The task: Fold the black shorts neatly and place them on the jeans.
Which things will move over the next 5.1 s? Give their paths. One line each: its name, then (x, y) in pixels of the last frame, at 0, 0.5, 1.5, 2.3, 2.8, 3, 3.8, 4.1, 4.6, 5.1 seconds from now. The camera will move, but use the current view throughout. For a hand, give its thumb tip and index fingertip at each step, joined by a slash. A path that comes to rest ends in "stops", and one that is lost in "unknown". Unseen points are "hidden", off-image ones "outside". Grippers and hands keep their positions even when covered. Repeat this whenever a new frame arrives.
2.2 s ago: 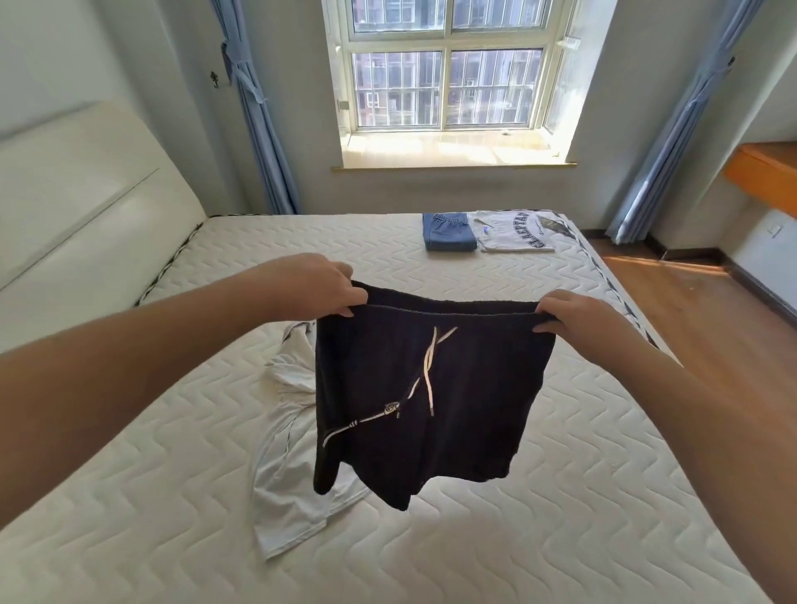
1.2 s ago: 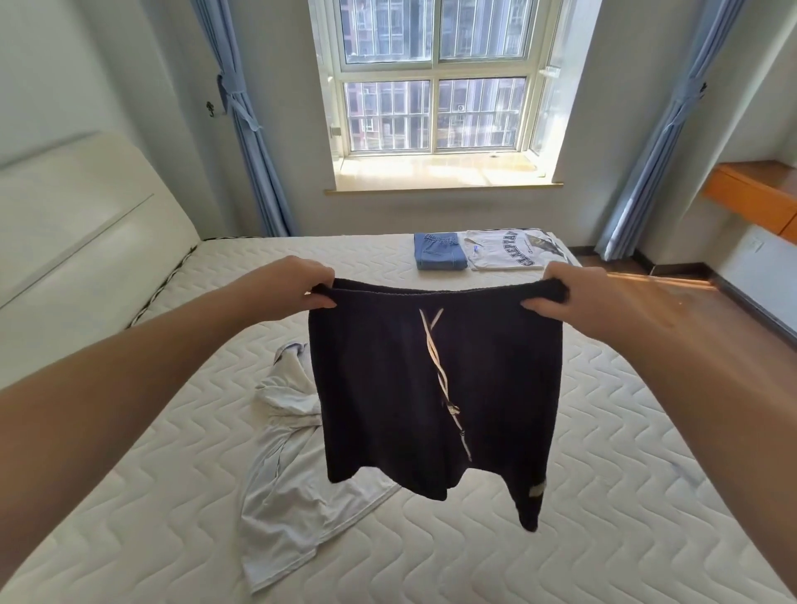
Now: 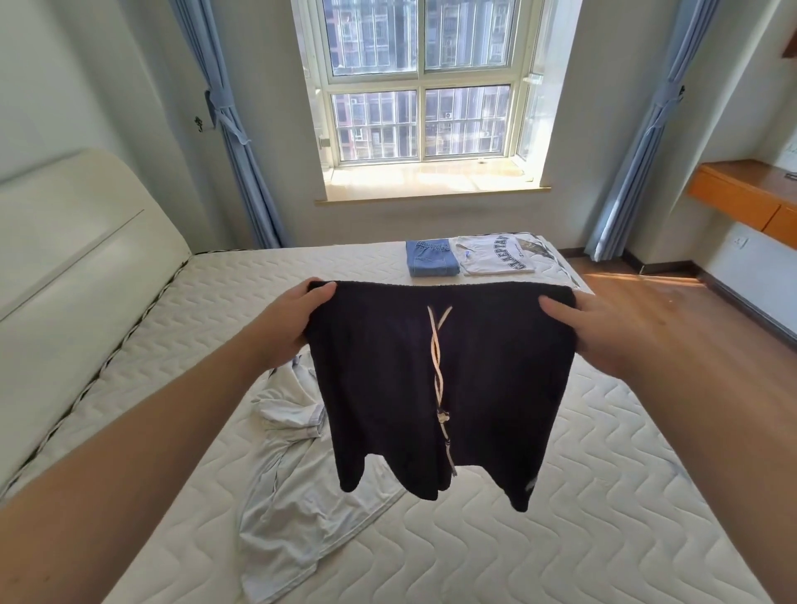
black drawstring shorts: (438, 380) (438, 417) (430, 414) (437, 422) (406, 438) (384, 455) (475, 429) (506, 425) (562, 455) (590, 529)
left hand: (334, 284)/(344, 291) (368, 299)/(381, 311) (419, 335)/(407, 304) (365, 397)/(386, 333) (404, 397)/(397, 311) (403, 403)/(402, 328) (473, 374)/(469, 357) (514, 359)/(500, 345) (454, 457)/(461, 426) (483, 575)/(483, 545)
right hand: (537, 302)/(526, 297) (490, 323)/(474, 324) (493, 311)/(434, 321) (434, 344)/(431, 337) (404, 358)/(403, 349) (405, 368)/(403, 362) (553, 452)/(540, 477) (572, 451)/(546, 463) (655, 424)/(640, 432) (683, 476)/(677, 480)

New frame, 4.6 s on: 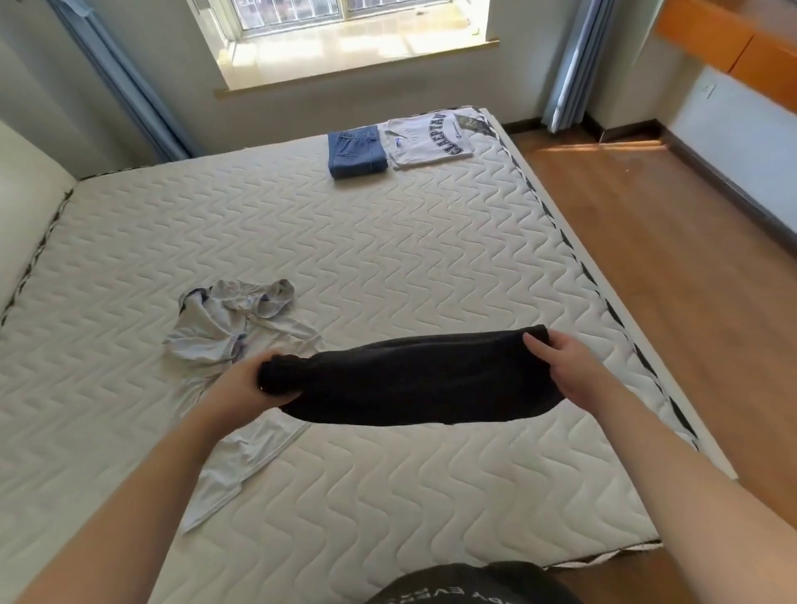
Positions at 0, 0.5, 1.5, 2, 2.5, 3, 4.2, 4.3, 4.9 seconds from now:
black drawstring shorts: (417, 380) (455, 441) (371, 460) (379, 451) (396, 458) (401, 456) (398, 447) stops
left hand: (299, 399)/(302, 366) (358, 491)/(358, 465) (271, 483)/(259, 482) (314, 442)/(310, 428) (401, 389)/(397, 369) (395, 398)/(397, 388) (391, 384)/(389, 375) (389, 379)/(387, 375) (386, 388)/(382, 384)
right hand: (520, 333)/(511, 340) (548, 380)/(542, 384) (385, 376)/(391, 374) (438, 376)/(438, 375) (460, 401)/(470, 411) (468, 389)/(463, 394) (459, 381)/(459, 374) (463, 381)/(463, 375) (434, 392)/(436, 377)

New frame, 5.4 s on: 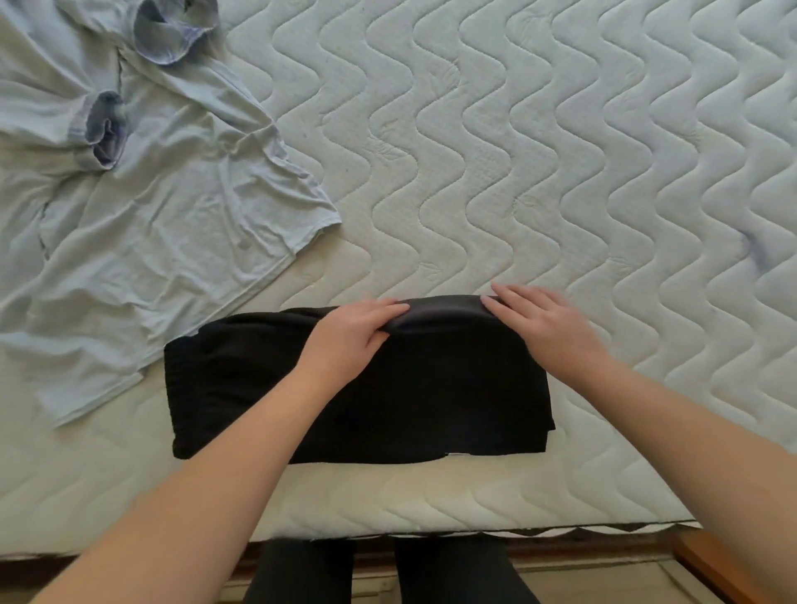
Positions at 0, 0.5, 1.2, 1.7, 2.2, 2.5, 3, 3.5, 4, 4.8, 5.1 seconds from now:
black drawstring shorts: (374, 386) (360, 389) (357, 389) (364, 387) (419, 385) (418, 387) (362, 395) (322, 393) (299, 396) (321, 315) (363, 323)
left hand: (381, 332)/(401, 302) (388, 414)/(394, 373) (393, 350)/(377, 308) (385, 385)/(378, 341) (439, 400)/(444, 360) (448, 401)/(452, 358) (311, 324)/(316, 304) (225, 318)/(241, 315) (224, 318)/(259, 334) (223, 357)/(220, 307) (267, 371)/(292, 341)
right hand: (532, 323)/(496, 297) (521, 403)/(507, 354) (457, 345)/(478, 305) (508, 351)/(540, 362) (579, 357)/(593, 361) (577, 361)/(582, 334) (442, 390)/(444, 345) (303, 382)/(302, 328) (271, 370)/(273, 339) (422, 333)/(428, 315) (464, 354)/(450, 327)

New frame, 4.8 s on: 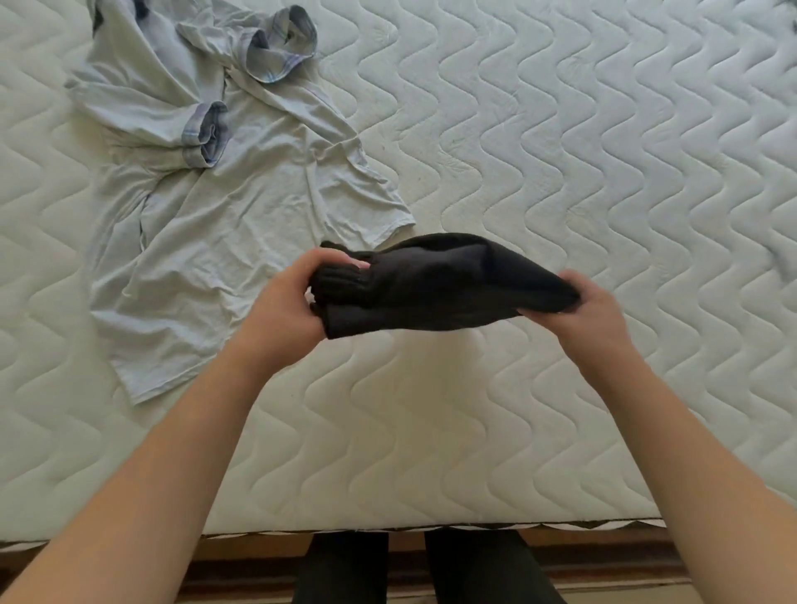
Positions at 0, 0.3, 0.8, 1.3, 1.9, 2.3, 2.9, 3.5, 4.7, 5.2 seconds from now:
black drawstring shorts: (438, 284) (445, 308) (444, 319) (439, 319) (452, 321) (454, 315) (439, 319) (440, 317) (708, 488) outside
left hand: (355, 316)/(361, 269) (355, 349)/(381, 322) (397, 311)/(396, 286) (392, 290)/(391, 269) (475, 249)/(464, 247) (467, 235)/(463, 218) (422, 308)/(404, 270) (379, 308)/(335, 281) (568, 460)/(476, 342) outside
right hand: (517, 308)/(530, 289) (534, 340)/(523, 314) (459, 358)/(457, 369) (442, 355)/(443, 348) (506, 349)/(504, 333) (559, 358)/(558, 357) (448, 287)/(462, 249) (491, 295)/(517, 276) outside outside

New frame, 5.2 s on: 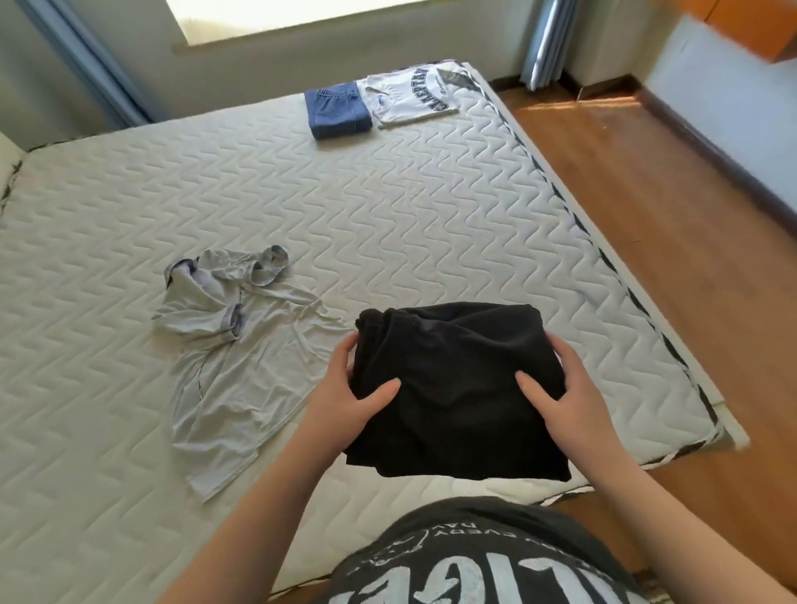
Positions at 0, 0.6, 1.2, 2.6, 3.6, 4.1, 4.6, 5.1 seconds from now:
black drawstring shorts: (455, 392) (514, 447) (745, 475) outside outside outside outside outside
left hand: (401, 380)/(367, 332) (460, 396)/(452, 347) (695, 411)/(699, 361) outside outside outside outside outside
right hand: (517, 373)/(539, 333) (595, 465)/(644, 436) outside outside outside outside outside outside

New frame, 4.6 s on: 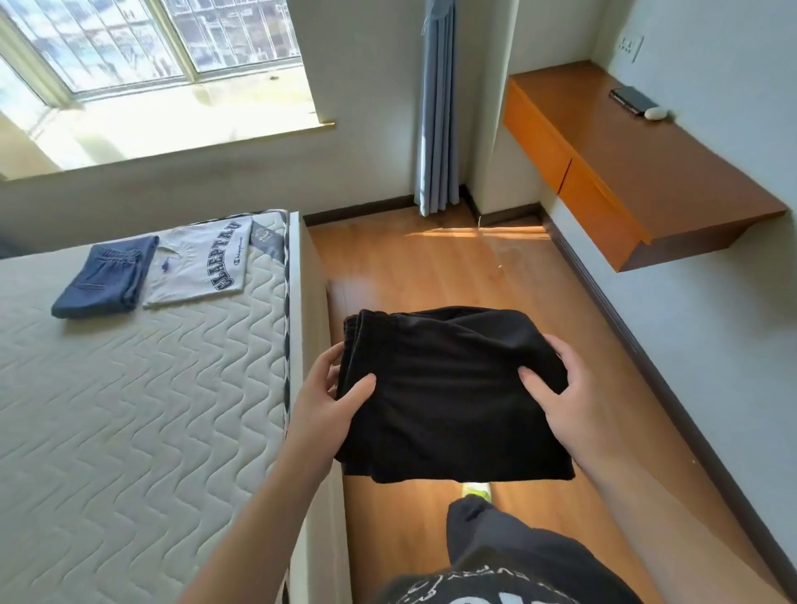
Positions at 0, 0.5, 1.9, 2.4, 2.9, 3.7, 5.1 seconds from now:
black drawstring shorts: (451, 395) (429, 254) (342, 83) (282, 71) (257, 61) (175, 79) (72, 189)
left hand: (375, 372)/(348, 342) (368, 246)/(347, 229) (309, 83)/(291, 83) (252, 79)/(235, 72) (231, 67)/(213, 65) (155, 91)/(134, 86) (58, 201)/(34, 209)
right hand: (517, 366)/(535, 334) (474, 228)/(480, 207) (362, 69)/(362, 60) (298, 59)/(293, 47) (270, 52)/(263, 41) (183, 68)/(173, 61) (76, 179)/(69, 181)

